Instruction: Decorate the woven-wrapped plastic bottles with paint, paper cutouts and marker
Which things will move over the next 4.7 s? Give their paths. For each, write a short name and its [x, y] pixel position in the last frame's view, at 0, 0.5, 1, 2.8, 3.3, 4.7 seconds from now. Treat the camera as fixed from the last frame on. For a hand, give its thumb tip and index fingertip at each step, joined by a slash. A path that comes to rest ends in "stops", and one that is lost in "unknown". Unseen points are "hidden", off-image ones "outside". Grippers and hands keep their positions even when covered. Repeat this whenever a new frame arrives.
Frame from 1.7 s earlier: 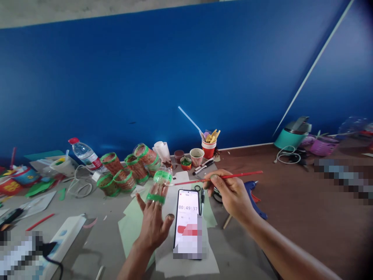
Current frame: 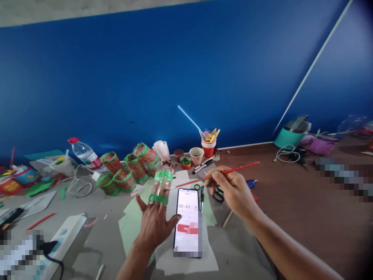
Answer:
clear plastic bottle with green bands: [161, 187] [164, 187] [165, 187] [166, 187] [166, 188] [169, 189]
left hand: [177, 213]/[169, 188] [177, 210]/[172, 187] [176, 210]/[173, 187] [179, 213]/[176, 194] [178, 212]/[174, 190] [183, 215]/[174, 209]
right hand: [212, 171]/[207, 178] [213, 171]/[208, 178] [214, 170]/[209, 175] [206, 177]/[201, 182] [209, 179]/[202, 183] [211, 180]/[204, 185]

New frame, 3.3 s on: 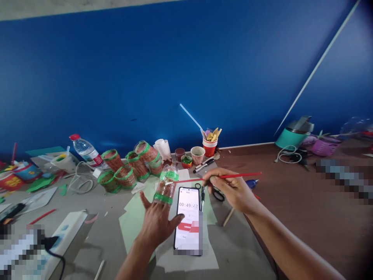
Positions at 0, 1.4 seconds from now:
left hand: [178, 211]/[175, 188] [183, 214]/[175, 207]

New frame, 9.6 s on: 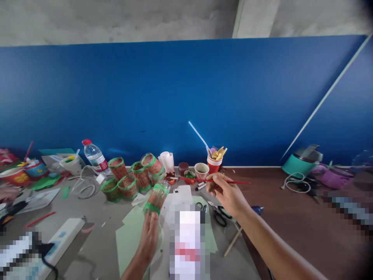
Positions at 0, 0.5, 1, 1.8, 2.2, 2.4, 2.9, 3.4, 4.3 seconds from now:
red paintbrush: [212, 181] [208, 201] [212, 208] [213, 216] [214, 210] [211, 214] [217, 212] [219, 213] [219, 220]
right hand: [213, 176]/[209, 179] [207, 196]/[205, 200] [211, 203]/[206, 207] [210, 212]/[206, 217] [213, 206]/[208, 210] [212, 209]/[206, 214] [216, 209]/[211, 214] [216, 210]/[209, 215] [217, 215]/[211, 221]

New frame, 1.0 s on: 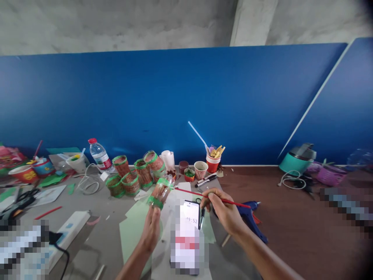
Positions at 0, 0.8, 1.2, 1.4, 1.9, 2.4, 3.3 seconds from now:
red paintbrush: [210, 198] [210, 204] [211, 199] [209, 203] [214, 200] [215, 202] [216, 207]
left hand: [157, 206]/[161, 199] [162, 206]/[165, 195] [163, 209]/[167, 201] [164, 209]/[168, 201] [166, 211]/[167, 199] [172, 215]/[169, 198] [176, 217]/[171, 208]
right hand: [209, 193]/[204, 197] [208, 200]/[204, 206] [211, 196]/[206, 200] [209, 198]/[204, 203] [213, 197]/[208, 203] [213, 198]/[207, 204] [214, 203]/[208, 208]

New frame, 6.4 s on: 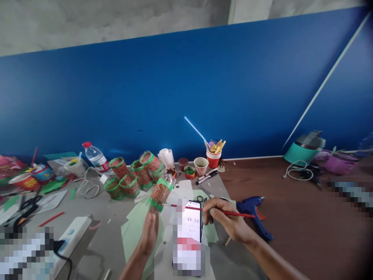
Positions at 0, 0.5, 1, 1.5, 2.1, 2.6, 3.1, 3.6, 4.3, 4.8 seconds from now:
red paintbrush: [209, 210] [211, 209] [212, 207] [210, 207] [207, 212] [209, 208] [213, 207] [213, 207] [210, 206] [216, 206]
left hand: [152, 211]/[162, 199] [141, 203]/[158, 195] [136, 201]/[157, 191] [136, 200]/[157, 190] [138, 199]/[157, 193] [137, 199]/[159, 190] [133, 200]/[157, 186] [133, 200]/[156, 188] [130, 199]/[152, 191] [131, 198]/[156, 188]

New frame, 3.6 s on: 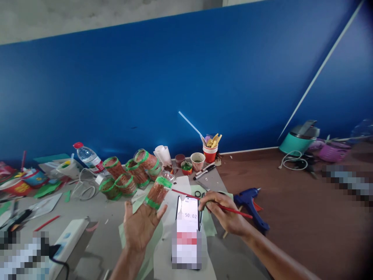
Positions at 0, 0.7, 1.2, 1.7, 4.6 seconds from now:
left hand: [128, 200]/[152, 187] [125, 199]/[148, 190] [126, 199]/[152, 187] [126, 201]/[153, 187] [157, 216]/[160, 205]
right hand: [207, 201]/[201, 209] [207, 202]/[202, 206] [211, 201]/[205, 207] [211, 201]/[205, 206] [214, 199]/[208, 206]

